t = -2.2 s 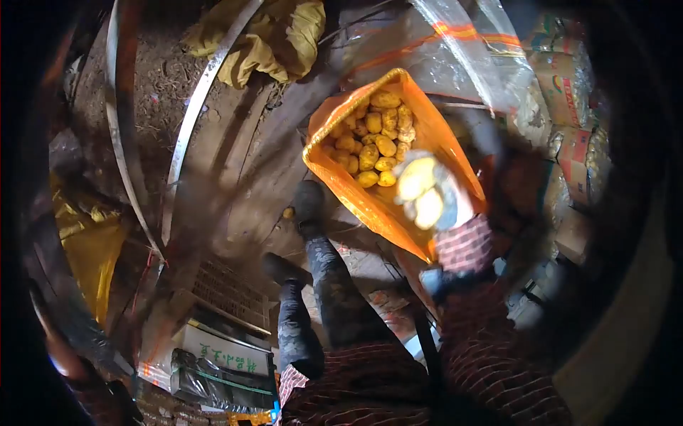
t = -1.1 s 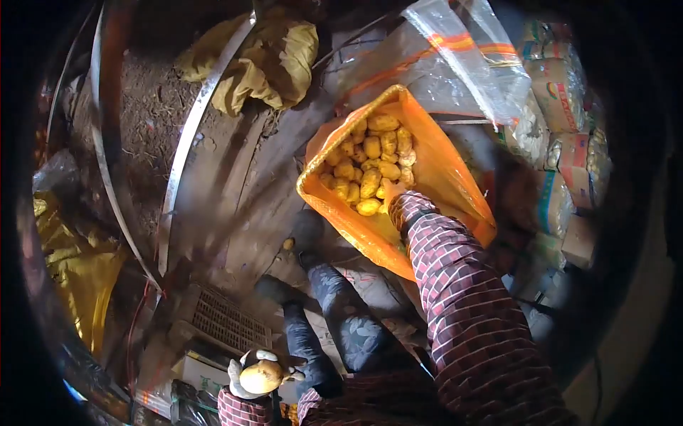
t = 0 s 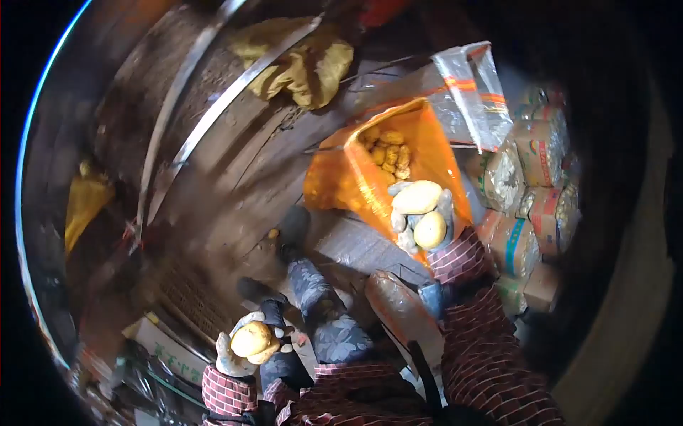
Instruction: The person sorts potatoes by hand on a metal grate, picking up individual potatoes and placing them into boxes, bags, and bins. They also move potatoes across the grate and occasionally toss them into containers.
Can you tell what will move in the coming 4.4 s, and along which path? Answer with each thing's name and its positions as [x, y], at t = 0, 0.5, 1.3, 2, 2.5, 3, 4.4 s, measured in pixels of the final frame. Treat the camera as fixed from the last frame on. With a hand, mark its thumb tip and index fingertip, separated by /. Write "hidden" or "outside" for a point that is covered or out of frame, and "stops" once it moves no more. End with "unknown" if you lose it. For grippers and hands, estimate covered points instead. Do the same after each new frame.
pair of yellow potatoes: [254, 341] [192, 397] hidden hidden hidden hidden hidden
pair of yellow potatoes: [423, 211] [183, 369] hidden hidden hidden hidden hidden
small round potato: [273, 233] [273, 233] [273, 233] [255, 292] [242, 351] outside hidden
left hand: [215, 333]/[260, 316] [174, 402]/[181, 378] [182, 421]/[176, 414] [293, 383]/[286, 370] [256, 363]/[249, 352] [184, 424]/[179, 422] unknown
right hand: [455, 193]/[395, 191] [185, 379]/[174, 351] [236, 355]/[239, 342] [275, 241]/[277, 225] [257, 354]/[245, 336] [235, 406]/[224, 389] unknown

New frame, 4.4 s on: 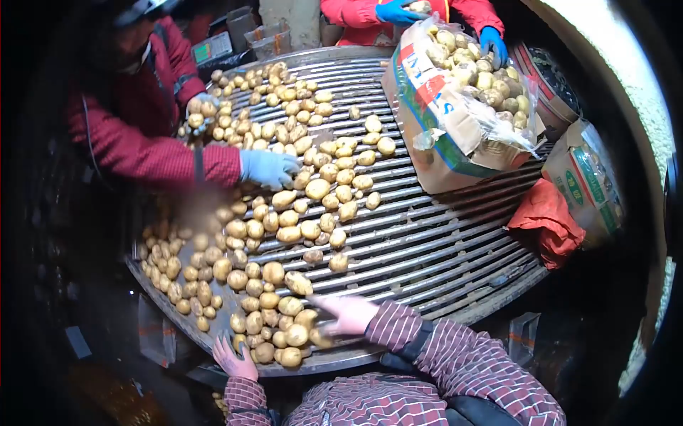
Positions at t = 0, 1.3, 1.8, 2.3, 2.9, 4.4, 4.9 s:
left hand: [243, 347]/[224, 334] [243, 348]/[229, 336] [244, 348]/[227, 335] [244, 347]/[229, 336] [246, 346]/[232, 336] [165, 352]/[183, 338] [195, 399]/[184, 398]
right hand: [321, 330]/[310, 294] [357, 188]/[360, 171] [270, 290]/[258, 268] [274, 250]/[272, 236] [261, 292]/[263, 278] [210, 364]/[206, 343] [283, 314]/[284, 301]

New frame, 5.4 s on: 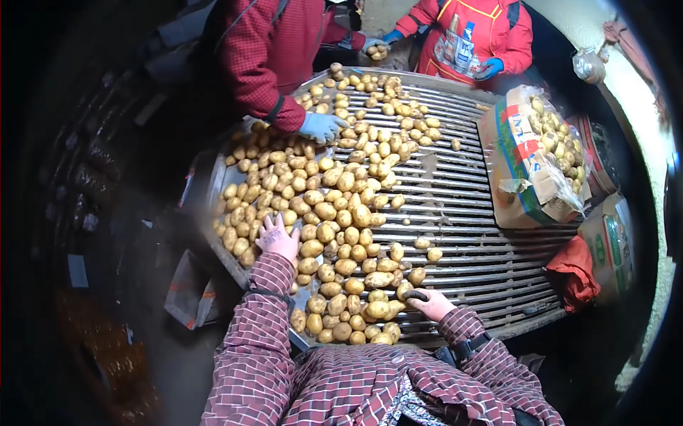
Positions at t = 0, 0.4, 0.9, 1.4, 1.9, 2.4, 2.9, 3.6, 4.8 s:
handful of three potatoes: hidden hidden [278, 222] [316, 269] [232, 334] hidden hidden hidden hidden
yellow potato: hidden hidden hidden hidden hidden hidden [430, 313] [372, 318] hidden
yellow potato: hidden hidden hidden hidden hidden hidden [378, 303] [334, 301] hidden
left hand: [297, 234]/[278, 215] [299, 228]/[284, 206] [285, 225]/[271, 216] [321, 268]/[321, 247] [207, 328]/[226, 316] [225, 385]/[235, 380] [374, 327]/[383, 304] [324, 305]/[345, 293] [270, 334]/[266, 323]
right hand: [408, 302]/[405, 296] [339, 226]/[338, 205] [366, 204]/[361, 192] [337, 193]/[340, 173] [359, 244]/[354, 226] [366, 290]/[357, 266] [428, 298]/[419, 296] [375, 300]/[363, 292] [400, 342]/[380, 336]

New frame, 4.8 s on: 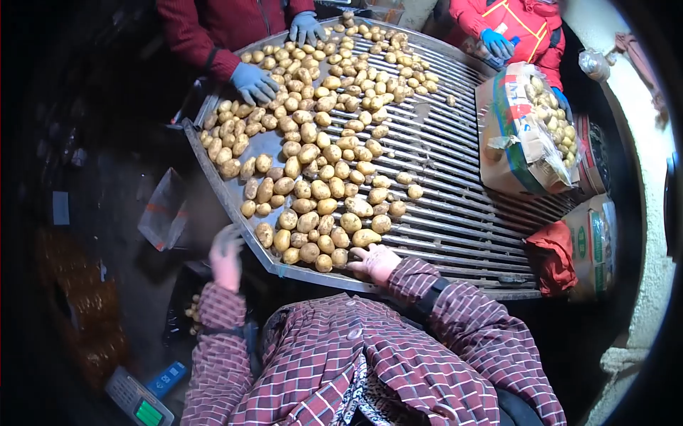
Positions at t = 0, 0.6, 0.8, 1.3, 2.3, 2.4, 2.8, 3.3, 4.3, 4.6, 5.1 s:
oval yellow potato: hidden [359, 227] [318, 226] [241, 246] hidden hidden hidden hidden hidden hidden hidden
yellow potato: hidden [406, 253] [332, 243] [255, 262] hidden hidden hidden hidden hidden hidden hidden
pear-shaped potato: [366, 237] [366, 237] hidden hidden [374, 250] stops
left hand: [235, 243]/[233, 231] [361, 239]/[361, 225] [312, 218]/[337, 220] [218, 241]/[254, 228] [335, 210]/[338, 183] [320, 199]/[318, 173] [304, 205]/[298, 176] [324, 212]/[326, 194] [188, 274]/[199, 256] [182, 310]/[185, 302] [294, 263]/[288, 241]
right hand: [369, 274]/[349, 264] [399, 258]/[399, 246] [369, 238]/[373, 219] [284, 262]/[275, 217] [384, 246]/[381, 226] [408, 221]/[409, 209] [405, 190]/[410, 181] [358, 218]/[362, 197] [255, 274]/[237, 239] [339, 236]/[332, 214] [372, 260]/[361, 239]

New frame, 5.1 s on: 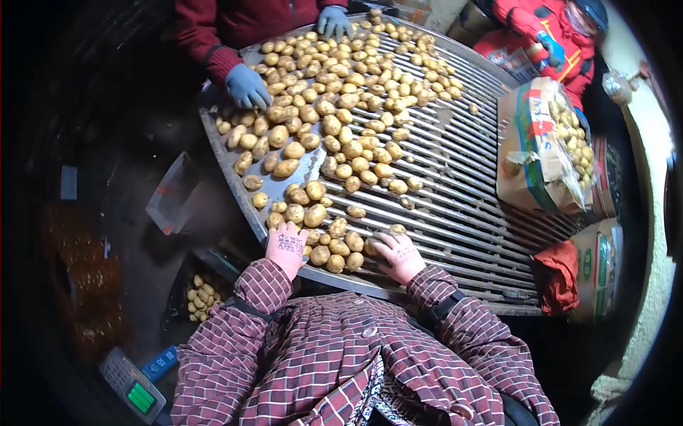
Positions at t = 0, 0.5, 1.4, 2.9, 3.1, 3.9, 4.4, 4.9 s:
pair of yellow potatoes: hidden hidden hidden [277, 225] [255, 252] [218, 227] hidden hidden
left hand: [303, 261]/[299, 239] [303, 264]/[294, 243] [207, 222]/[236, 210] [280, 229]/[281, 220] [257, 232]/[257, 233] [211, 219]/[219, 208] [173, 304]/[182, 300] [272, 239]/[271, 214]
right hand: [382, 265]/[373, 243] [362, 273]/[348, 247] [388, 206]/[355, 208] [352, 278]/[341, 265] [330, 272]/[316, 265] [386, 231]/[382, 214] [236, 263]/[235, 241] [355, 183]/[346, 182]

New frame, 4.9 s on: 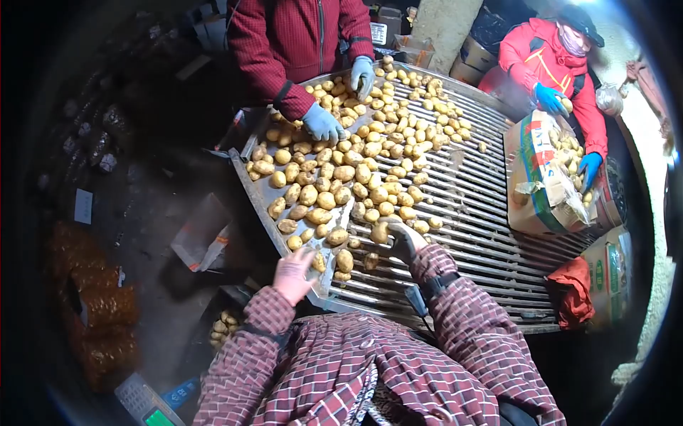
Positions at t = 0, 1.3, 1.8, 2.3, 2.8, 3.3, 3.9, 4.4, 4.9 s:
handful of potatoes: hidden hidden hidden hidden [348, 226] [263, 280] [236, 359] hidden hidden
pair of yellow potatoes: hidden hidden hidden hidden hidden [379, 189] [229, 329] hidden hidden
left hand: [310, 278]/[309, 255] [212, 323]/[211, 318] [342, 214]/[341, 198] [389, 198]/[402, 190] [346, 231]/[346, 209] [255, 272]/[257, 263] [228, 352]/[222, 346] [266, 271]/[260, 258] [331, 201]/[314, 185]
right hand: [385, 226]/[377, 224] [319, 262]/[316, 254] [375, 225]/[378, 213] [416, 242]/[410, 238] [398, 223]/[403, 213] [376, 188]/[378, 182] [248, 302]/[250, 301] [406, 236]/[404, 228] [407, 234]/[409, 225]

